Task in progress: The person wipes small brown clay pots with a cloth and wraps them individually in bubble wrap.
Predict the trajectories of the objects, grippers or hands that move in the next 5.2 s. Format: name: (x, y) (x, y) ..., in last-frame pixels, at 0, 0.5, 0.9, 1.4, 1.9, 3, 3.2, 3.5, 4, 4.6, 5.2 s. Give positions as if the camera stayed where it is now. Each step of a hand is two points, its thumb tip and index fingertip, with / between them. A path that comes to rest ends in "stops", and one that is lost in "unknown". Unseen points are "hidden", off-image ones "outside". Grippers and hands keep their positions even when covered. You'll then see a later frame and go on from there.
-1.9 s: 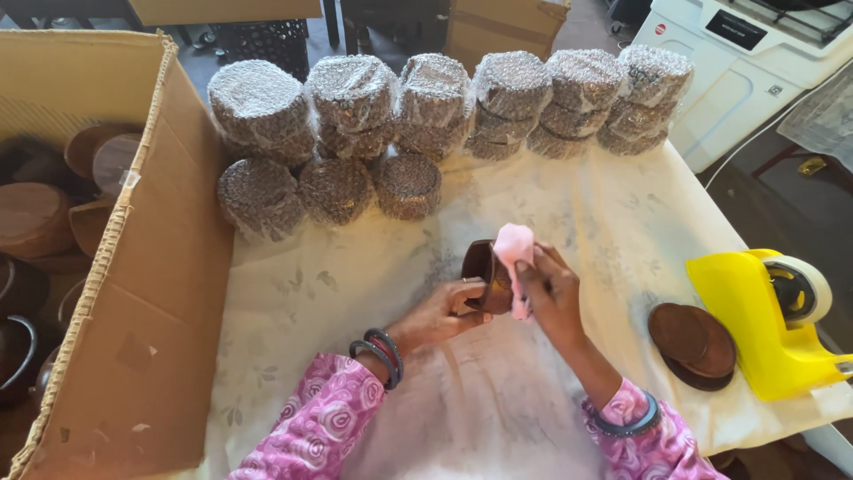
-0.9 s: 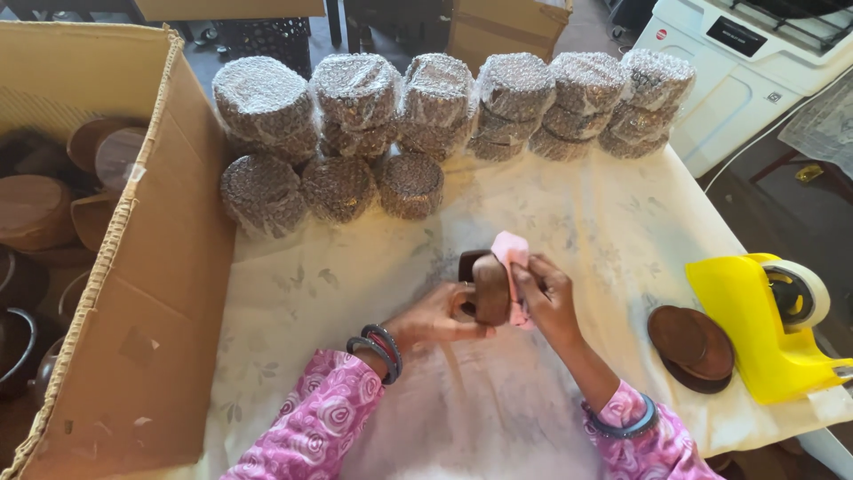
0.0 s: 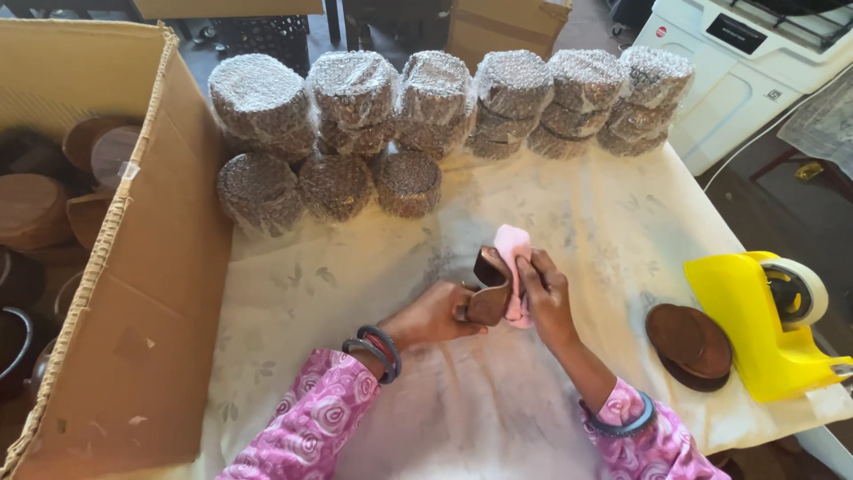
small brown carved pot: (490, 287) (474, 259) (490, 282) (477, 254) (484, 284) (479, 257) (482, 279) (478, 269) (476, 253) (479, 249) (468, 270)
pink cloth: (513, 264) (487, 273) (513, 258) (488, 275) (513, 264) (479, 281) (507, 259) (508, 272) (485, 273) (478, 279) (497, 264)
left hand: (484, 334)/(484, 316) (482, 317)/(489, 303) (478, 318)/(488, 311) (487, 307)/(488, 294) (488, 328)/(488, 311) (487, 319)/(487, 298) (482, 318)/(484, 298) (484, 315)/(483, 288) (479, 313)/(477, 296) (481, 307)/(486, 283) (467, 285)/(474, 268)
right hand: (519, 265)/(513, 259) (493, 292)/(494, 279) (516, 268)/(518, 257) (499, 292)/(501, 280) (520, 268)/(513, 261) (486, 306)/(484, 289) (511, 278)/(510, 261) (507, 274)/(504, 271) (489, 306)/(488, 292) (486, 308)/(489, 294) (501, 277)/(502, 266)

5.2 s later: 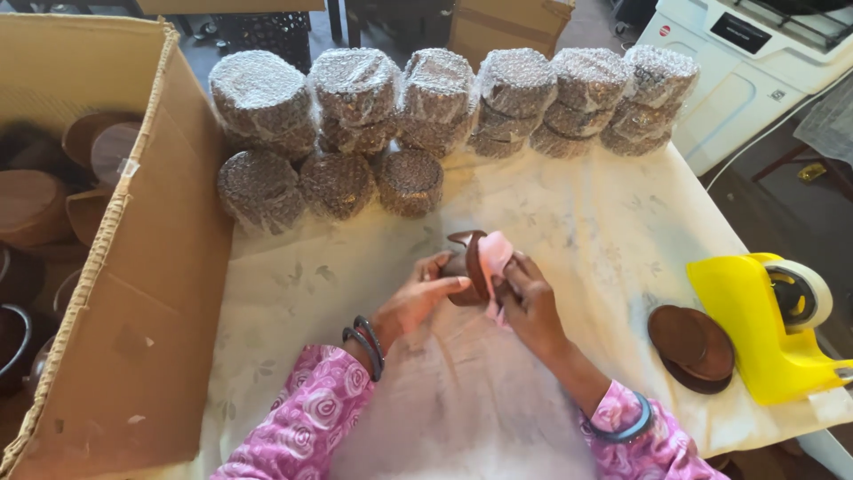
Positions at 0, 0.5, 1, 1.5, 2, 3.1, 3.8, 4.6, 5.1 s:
small brown carved pot: (467, 269) (467, 262) (486, 280) (474, 273) (496, 285) (459, 258) (456, 280) (462, 278) (464, 288)
pink cloth: (496, 264) (501, 265) (514, 254) (491, 268) (526, 268) (505, 282) (469, 283) (481, 273) (472, 262)
left hand: (466, 285)/(473, 268) (458, 290)/(468, 263) (470, 319)/(474, 307) (461, 306)/(468, 300) (465, 315)/(490, 308) (437, 247)/(461, 237) (437, 246)/(475, 244) (446, 251)/(488, 249) (452, 255)/(485, 257)
right hand: (501, 277)/(501, 265) (503, 278)/(504, 267) (524, 276)/(519, 265) (498, 289)/(503, 279) (528, 264)/(522, 256) (509, 294)/(511, 271) (480, 314)/(466, 295) (473, 301)/(491, 262) (473, 309)/(466, 291)

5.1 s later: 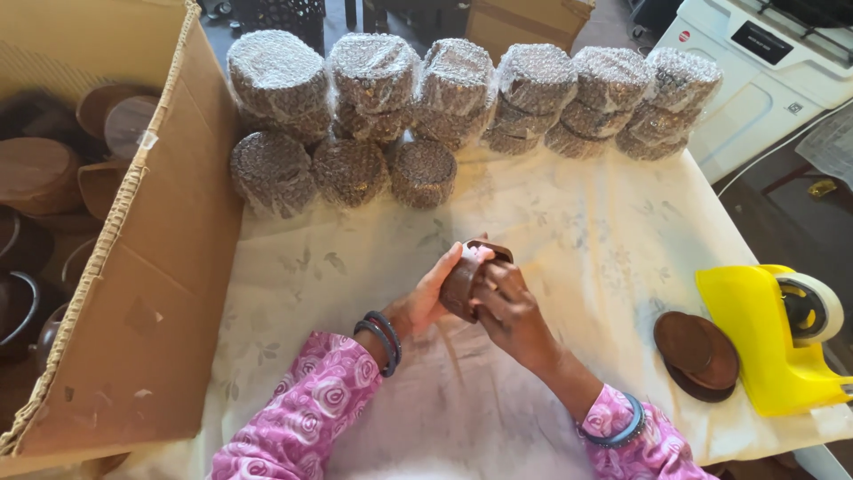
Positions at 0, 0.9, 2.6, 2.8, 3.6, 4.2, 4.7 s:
small brown carved pot: (469, 281) (477, 281) (496, 281) (502, 280) (477, 263) (491, 274) (485, 270)
pink cloth: (478, 256) (483, 263) (512, 283) (518, 282) (499, 255) (515, 278) (511, 275)
right hand: (477, 303)/(472, 285) (486, 303)/(477, 276) (510, 273)/(514, 251) (513, 274)/(516, 253) (487, 291)/(503, 262) (515, 292)/(510, 254) (506, 289)/(504, 255)

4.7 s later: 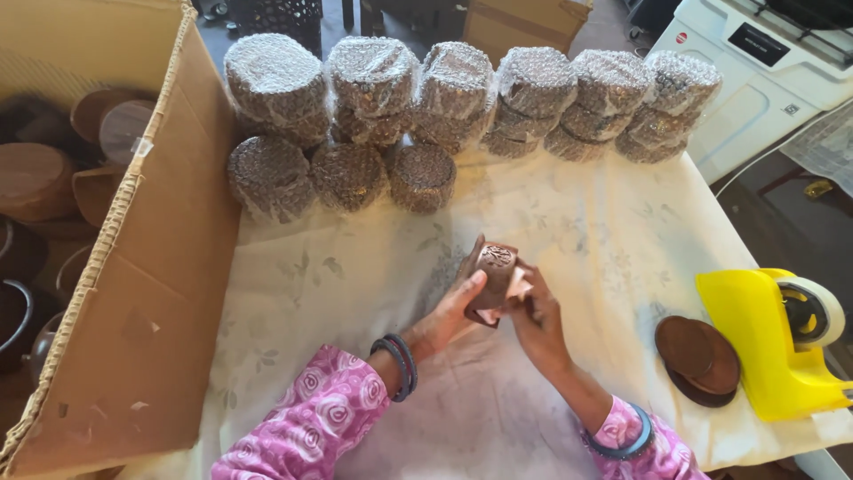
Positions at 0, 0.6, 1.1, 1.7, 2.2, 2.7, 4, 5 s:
small brown carved pot: (492, 281) (491, 284) (487, 284) (495, 294) (490, 291) (492, 289) (492, 293) (499, 299)
pink cloth: (517, 287) (486, 311) (495, 303) (510, 279) (513, 300) (501, 317) (528, 275) (531, 272)
left hand: (478, 270)/(497, 248) (476, 267)/(489, 239) (471, 259)/(509, 261) (481, 272)/(489, 244) (480, 269)/(492, 243) (484, 272)/(497, 245) (484, 278)/(493, 240) (487, 278)/(497, 248)
right hand: (512, 300)/(511, 267) (500, 318)/(489, 301) (497, 306)/(512, 271) (509, 303)/(509, 282) (505, 309)/(503, 289) (504, 315)/(506, 312) (524, 282)/(530, 251) (510, 277)/(533, 254)

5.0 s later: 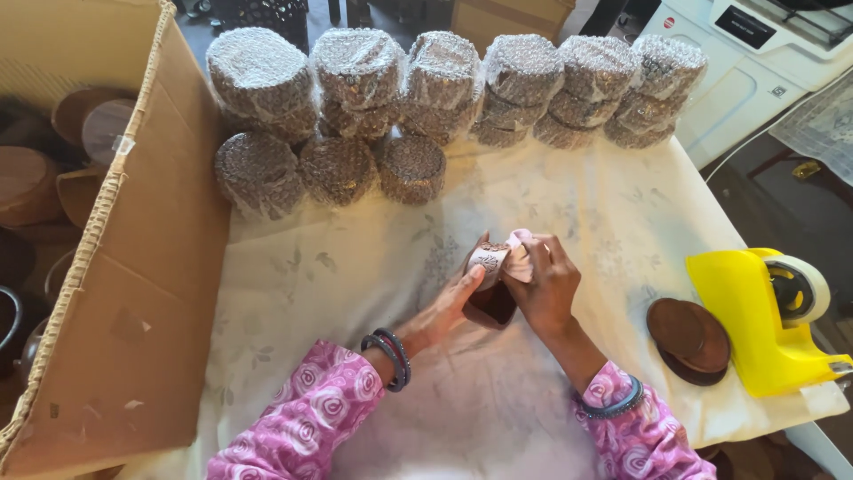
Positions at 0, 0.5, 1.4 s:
small brown carved pot: (489, 284) (464, 266) (473, 274)
pink cloth: (520, 256) (498, 268) (487, 315)
left hand: (476, 263)/(486, 235) (445, 240)/(484, 241) (464, 256)/(480, 242)
right hand: (499, 262)/(520, 238) (511, 276)/(520, 250) (489, 314)/(482, 307)

